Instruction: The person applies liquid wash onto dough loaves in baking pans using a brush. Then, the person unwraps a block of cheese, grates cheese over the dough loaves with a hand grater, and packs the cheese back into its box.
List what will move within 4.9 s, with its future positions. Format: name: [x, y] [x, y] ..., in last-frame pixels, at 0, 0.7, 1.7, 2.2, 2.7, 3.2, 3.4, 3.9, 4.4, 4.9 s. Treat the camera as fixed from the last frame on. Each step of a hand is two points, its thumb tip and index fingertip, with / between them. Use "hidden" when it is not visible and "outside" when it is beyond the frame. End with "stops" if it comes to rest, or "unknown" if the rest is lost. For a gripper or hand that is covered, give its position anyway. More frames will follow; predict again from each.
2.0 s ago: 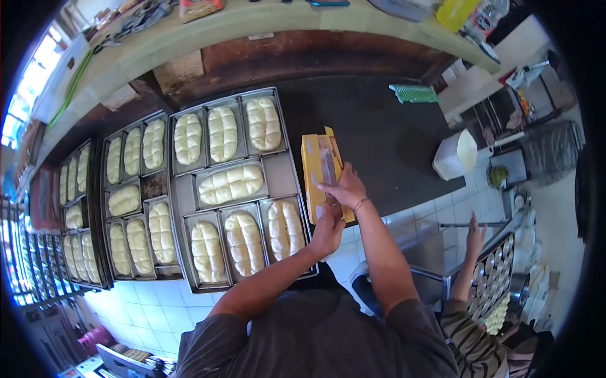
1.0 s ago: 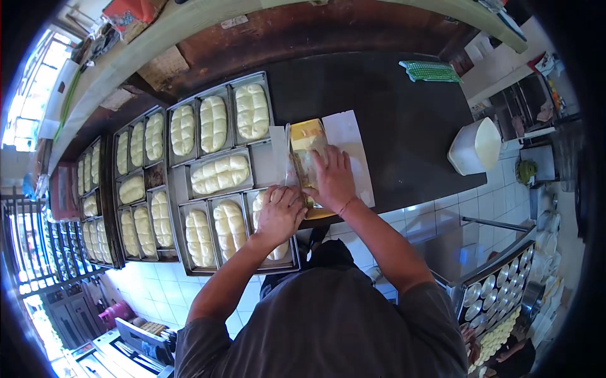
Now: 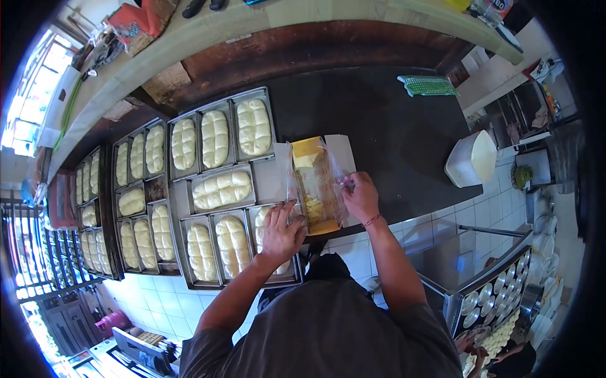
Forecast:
left hand: [303, 229]/[302, 219] [305, 233]/[296, 212] [259, 252]/[248, 238] [220, 263]/[211, 249] [199, 260]/[191, 247] [196, 240]/[189, 230] [221, 250]/[215, 239] [302, 233]/[306, 217] [301, 214]/[298, 202] [317, 212]/[301, 192]
right hand: [347, 185]/[350, 180] [328, 182]/[338, 177] [236, 0]/outside [213, 1]/outside [166, 177]/[162, 160] [260, 249]/[261, 234] [276, 246]/[278, 232] [323, 212]/[331, 200] [309, 216]/[311, 209] [340, 207]/[342, 200]

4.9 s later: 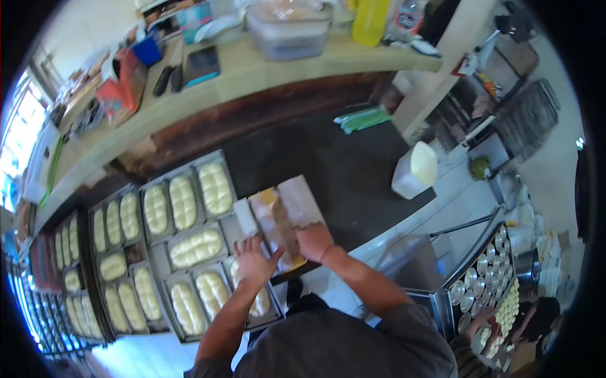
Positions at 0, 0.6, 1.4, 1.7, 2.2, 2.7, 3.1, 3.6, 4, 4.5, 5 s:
flat metal hand grater: hidden hidden hidden hidden hidden [255, 250] [281, 202] [267, 205] [274, 217] [267, 206] [262, 205]
left hand: [281, 250]/[264, 236] [270, 242]/[249, 228] [272, 246]/[270, 242] [267, 236]/[261, 230] [262, 237]/[256, 227] [238, 249]/[231, 245] [272, 226]/[271, 230] [276, 246]/[270, 238] [278, 248]/[268, 233] [296, 245]/[281, 223] [299, 241]/[283, 220]
right hand: [301, 242]/[301, 236] [302, 237]/[302, 229] [285, 230]/[291, 230] [288, 230]/[292, 230] [289, 231]/[292, 231] [284, 234]/[280, 237] [282, 228]/[274, 224] [279, 214]/[273, 214] [284, 225]/[283, 219] [281, 201]/[282, 199] [272, 200]/[277, 200]

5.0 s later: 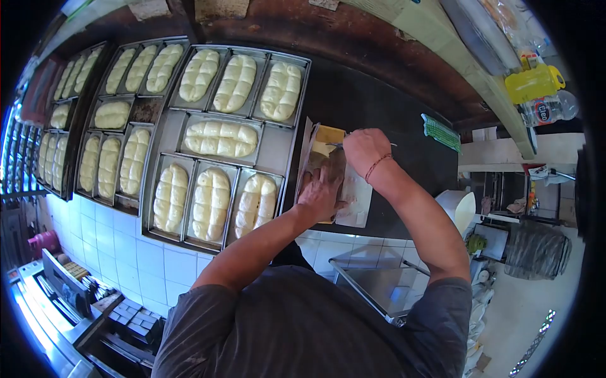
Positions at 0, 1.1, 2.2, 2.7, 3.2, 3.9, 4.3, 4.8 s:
yellow cardboard cheese box with plastic liner: [328, 173] [325, 176] [324, 176] [324, 176] [323, 178] [323, 180] [323, 186] [326, 186]
flat metal hand grater: [337, 145] [326, 140] [317, 136] [317, 137] [314, 139] [321, 149] [325, 154] [347, 167]
left hand: [344, 202]/[341, 172] [312, 121]/[311, 119] [305, 169]/[305, 151] [302, 167]/[302, 153] [301, 166]/[303, 152] [300, 167]/[304, 150] [302, 171]/[306, 156] [308, 175]/[312, 157]
right hand: [353, 147]/[354, 150] [346, 141]/[347, 142] [336, 136]/[339, 136] [336, 135]/[337, 135] [333, 139]/[334, 139] [323, 142]/[324, 143] [342, 158]/[341, 157] [360, 180]/[361, 177]

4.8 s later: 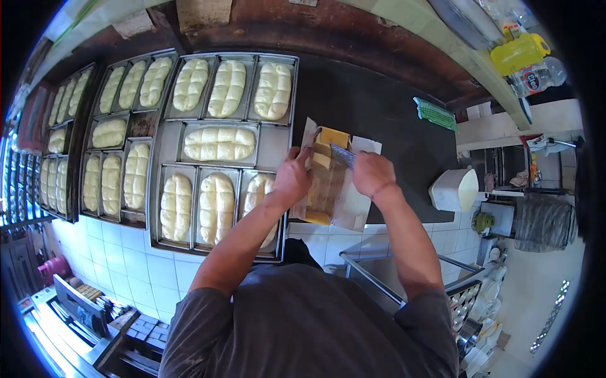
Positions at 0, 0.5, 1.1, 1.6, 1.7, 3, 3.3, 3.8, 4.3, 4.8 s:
flat metal hand grater: [346, 157] [332, 173] [257, 177] [231, 154] [228, 147] [222, 144] [203, 147] [190, 151] [261, 195] [260, 220]
small pale cheese block: [322, 159] [332, 158] [345, 158] [267, 160] [234, 149] [214, 124] [194, 129] [182, 133] [248, 196] [255, 212]
left hand: [308, 168]/[310, 151] [317, 185]/[322, 188] [256, 202]/[261, 203] [230, 179]/[234, 184] [226, 173]/[226, 176] [216, 173]/[222, 175] [202, 177]/[203, 176] [190, 180]/[191, 179] [255, 227]/[254, 219] [258, 252]/[258, 245]
right hand: [360, 167]/[361, 165] [337, 194]/[334, 186] [352, 164]/[356, 156] [276, 164]/[281, 150] [245, 148]/[253, 132] [222, 126]/[229, 120] [202, 129]/[208, 122] [192, 130]/[197, 123] [258, 190]/[265, 182] [262, 204]/[267, 197]

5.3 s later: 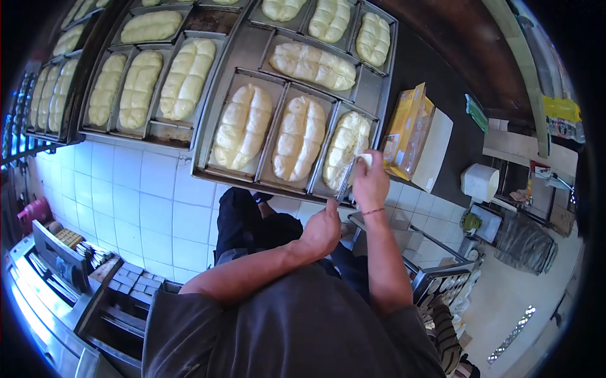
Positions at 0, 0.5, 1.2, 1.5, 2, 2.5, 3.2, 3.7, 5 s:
flat metal hand grater: [347, 180] [304, 162] [286, 117] [248, 107] [237, 143] [261, 102] [335, 5] outside [385, 15]
small pale cheese block: [363, 163] [318, 144] [307, 94] [255, 82] [245, 124] [285, 92] outside outside [391, 17]
left hand: [337, 217]/[331, 209] [298, 205]/[293, 196] [278, 158]/[277, 149] [246, 152]/[244, 141] [231, 193]/[226, 185] [252, 143]/[249, 135] [337, 34]/[329, 27] [333, 20]/[328, 13] [384, 37]/[376, 27]
right hand: [360, 161]/[366, 156] [314, 143]/[320, 135] [303, 91]/[308, 86] [252, 83]/[260, 77] [243, 118]/[254, 111] [289, 78]/[299, 72] outside outside [393, 9]/[395, 10]

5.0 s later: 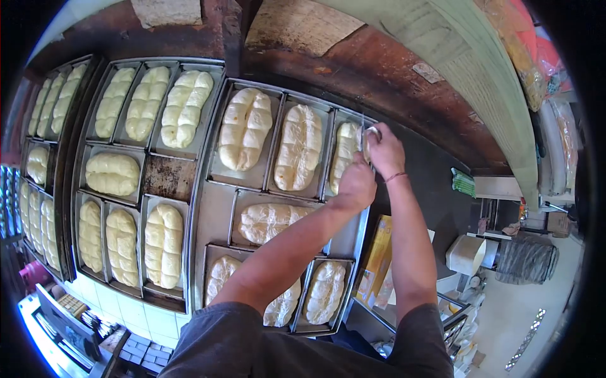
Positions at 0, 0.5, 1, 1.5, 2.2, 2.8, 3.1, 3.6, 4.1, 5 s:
flat metal hand grater: [363, 138] [304, 137] [238, 110] [218, 147] [182, 85] [151, 118] [128, 115] [124, 85] [100, 118] [86, 121]
small pale cheese block: [370, 138] [318, 136] [250, 101] [232, 126] [186, 80] [158, 101] [133, 98] [130, 78] [96, 113] [89, 99]
left hand: [360, 175]/[352, 158] [312, 182]/[306, 171] [242, 146]/[239, 140] [222, 193]/[214, 181] [182, 117]/[178, 104] [149, 162]/[147, 146] [128, 149]/[127, 140] [122, 111]/[126, 103] [99, 143]/[101, 134] [88, 151]/[89, 146]
right hand: [373, 127]/[375, 125] [319, 126]/[326, 122] [247, 93]/[256, 88] [231, 121]/[240, 115] [182, 74]/[196, 67] [155, 91]/[168, 85] [130, 92]/[141, 86] [127, 68]/[136, 62] [94, 98]/[102, 94] [86, 95]/[92, 89]

